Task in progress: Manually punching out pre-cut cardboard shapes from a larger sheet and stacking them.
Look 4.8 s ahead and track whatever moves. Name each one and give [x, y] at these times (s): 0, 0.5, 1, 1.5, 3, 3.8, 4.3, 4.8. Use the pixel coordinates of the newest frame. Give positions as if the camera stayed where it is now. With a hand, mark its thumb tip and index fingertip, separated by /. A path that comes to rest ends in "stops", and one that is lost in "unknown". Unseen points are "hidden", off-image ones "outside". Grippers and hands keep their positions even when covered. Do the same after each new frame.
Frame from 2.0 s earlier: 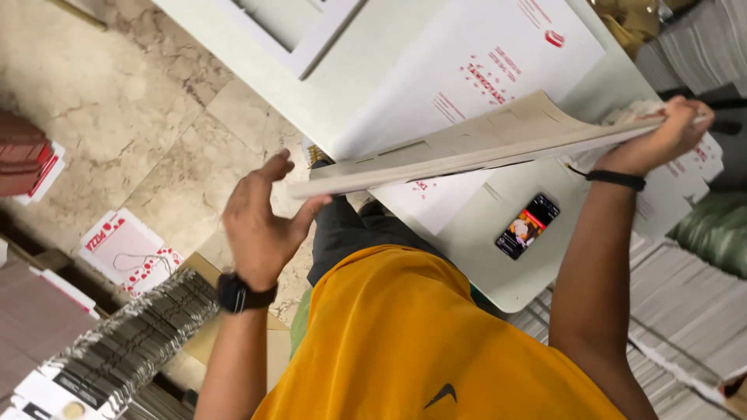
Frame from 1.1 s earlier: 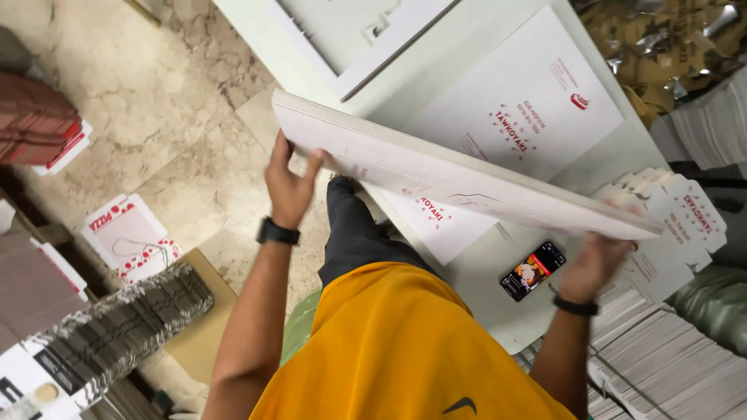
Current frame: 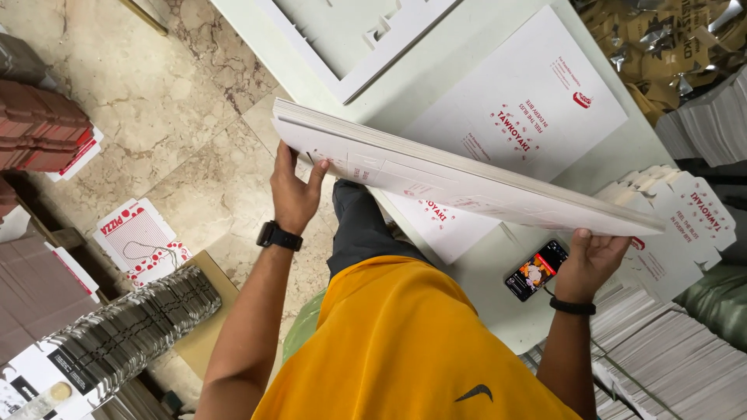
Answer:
stack of printed white die-cut cardboard sheets: [458, 177] [486, 145] [475, 193] [477, 181] [477, 188] [488, 152] [487, 154] [478, 158]
left hand: [326, 161]/[295, 132] [330, 154]/[302, 146] [338, 162]/[314, 146] [331, 152]/[312, 135] [322, 145]/[326, 136] [397, 210]/[394, 214] [411, 205]/[397, 216] [312, 190]/[314, 170]
right hand: [584, 228]/[621, 210] [591, 226]/[618, 221] [580, 253]/[614, 243] [585, 244]/[629, 234] [584, 241]/[604, 230] unknown

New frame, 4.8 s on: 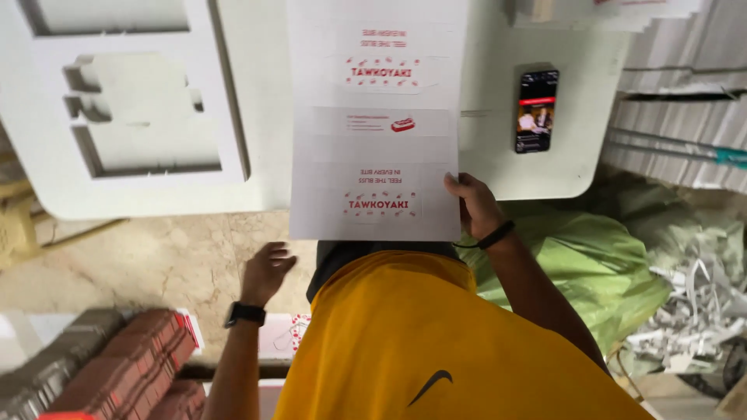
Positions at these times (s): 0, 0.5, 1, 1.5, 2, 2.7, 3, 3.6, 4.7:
stack of printed white die-cut cardboard sheets: [377, 93] [378, 100] [376, 82] [390, 40] [379, 32] [375, 100] [377, 99] [378, 86] [376, 90]
left hand: [300, 257]/[286, 240] [308, 162]/[322, 148] [299, 131]/[313, 117] [321, 72]/[312, 60] [312, 39]/[314, 57] [303, 166]/[309, 122] [278, 177]/[291, 173] [321, 179]/[303, 160] [308, 219]/[296, 180]
right hand: [442, 176]/[444, 179] [445, 172]/[441, 174] [475, 125]/[466, 109] [466, 94]/[462, 93] [449, 74]/[449, 94] [459, 154]/[468, 123] [476, 180]/[459, 180] [428, 182]/[442, 172] [431, 224]/[428, 182]

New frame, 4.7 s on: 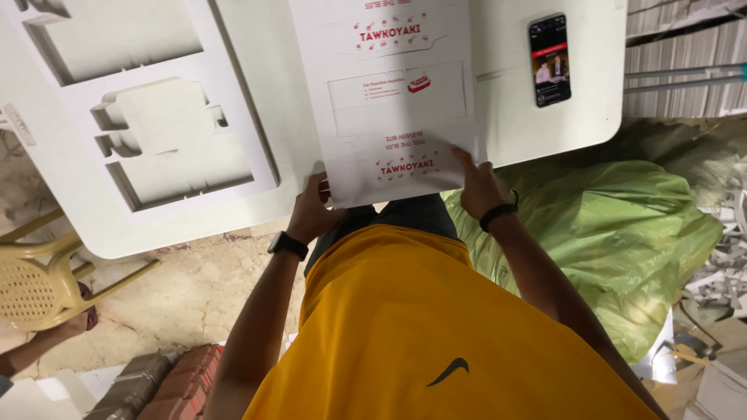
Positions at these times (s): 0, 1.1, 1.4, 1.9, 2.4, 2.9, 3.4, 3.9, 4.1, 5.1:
left hand: [347, 208]/[327, 173] [342, 111]/[323, 122] [346, 118]/[331, 126] [332, 158]/[316, 147] [334, 170]/[322, 155] [336, 158]/[325, 159] [343, 157]/[334, 166] [353, 158]/[343, 168] [355, 162]/[347, 169] [355, 167]/[356, 181]
right hand: [467, 193]/[457, 151] [340, 129]/[350, 140] [353, 133]/[357, 144] [340, 129]/[353, 141] [350, 156]/[361, 173] [345, 158]/[363, 171] [347, 151]/[360, 166] [357, 156]/[365, 170] [355, 156]/[367, 170] [376, 168]/[386, 177]

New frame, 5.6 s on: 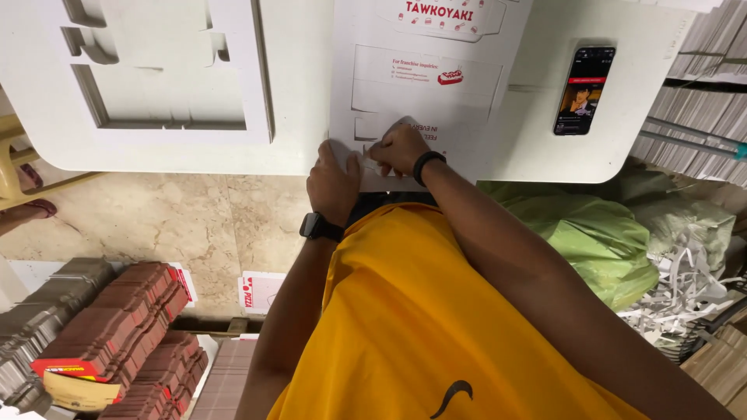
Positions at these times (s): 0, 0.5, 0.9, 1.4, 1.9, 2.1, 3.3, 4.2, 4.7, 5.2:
left hand: [352, 159]/[330, 148] [366, 164]/[327, 171] [385, 158]/[361, 169] [381, 165]/[355, 180] [389, 170]/[369, 187] [368, 165]/[352, 182] [361, 151]/[326, 152] [353, 137]/[342, 148] [347, 132]/[334, 147] [348, 156]/[327, 137]
right hand: [369, 155]/[380, 164] [378, 151]/[389, 163] [390, 171]/[410, 179] [386, 173]/[404, 174] [381, 162]/[399, 178] [387, 169]/[403, 163] [371, 158]/[382, 168] [358, 133]/[369, 151] [368, 160]/[379, 171] [369, 156]/[376, 166]

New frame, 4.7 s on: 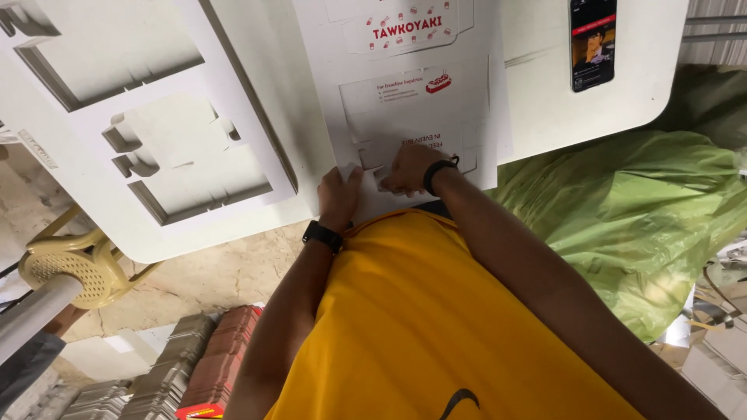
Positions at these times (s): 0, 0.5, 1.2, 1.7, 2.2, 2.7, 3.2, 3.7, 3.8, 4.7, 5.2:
left hand: [359, 164]/[353, 179] [366, 187]/[343, 174] [359, 167]/[343, 165] [356, 169]/[344, 171] [360, 164]/[346, 173] [365, 165]/[353, 178] [367, 171]/[335, 170] [362, 155]/[347, 163] [357, 160]/[347, 177] [378, 157]/[354, 168] [376, 155]/[353, 171]
right hand: [385, 186]/[399, 192] [386, 180]/[395, 188] [360, 166]/[391, 183] [360, 162]/[386, 178] [364, 161]/[388, 178] [374, 158]/[386, 178] [380, 169]/[395, 185] [360, 158]/[392, 179] [358, 157]/[393, 177] [385, 179]/[403, 185] [391, 178]/[397, 185]

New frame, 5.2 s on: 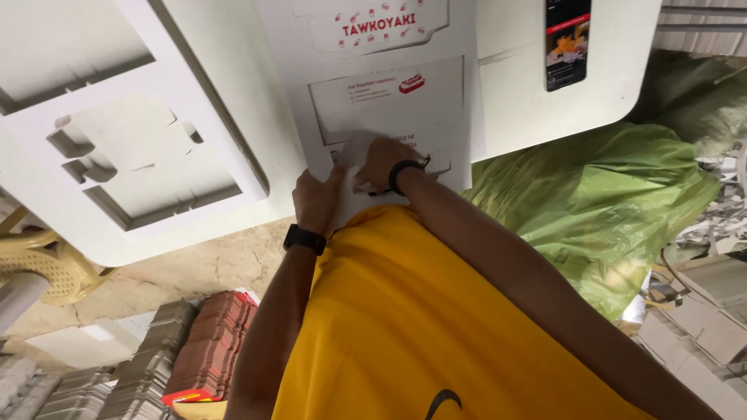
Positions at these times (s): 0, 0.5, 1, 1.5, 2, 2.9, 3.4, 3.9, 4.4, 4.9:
left hand: [349, 165]/[328, 177] [324, 138]/[306, 149] [344, 140]/[330, 160] [317, 159]/[302, 153] [331, 150]/[316, 163] [337, 166]/[324, 168] [326, 159]/[309, 160] [335, 165]/[308, 153] [338, 158]/[315, 156] [340, 160]/[320, 158]
right hand: [366, 184]/[372, 191] [350, 158]/[364, 176] [338, 142]/[356, 166] [337, 172]/[356, 187] [341, 172]/[356, 189] [350, 162]/[353, 176] [346, 161]/[353, 176] [345, 169]/[352, 178] [343, 169]/[351, 181] [353, 168]/[362, 187]

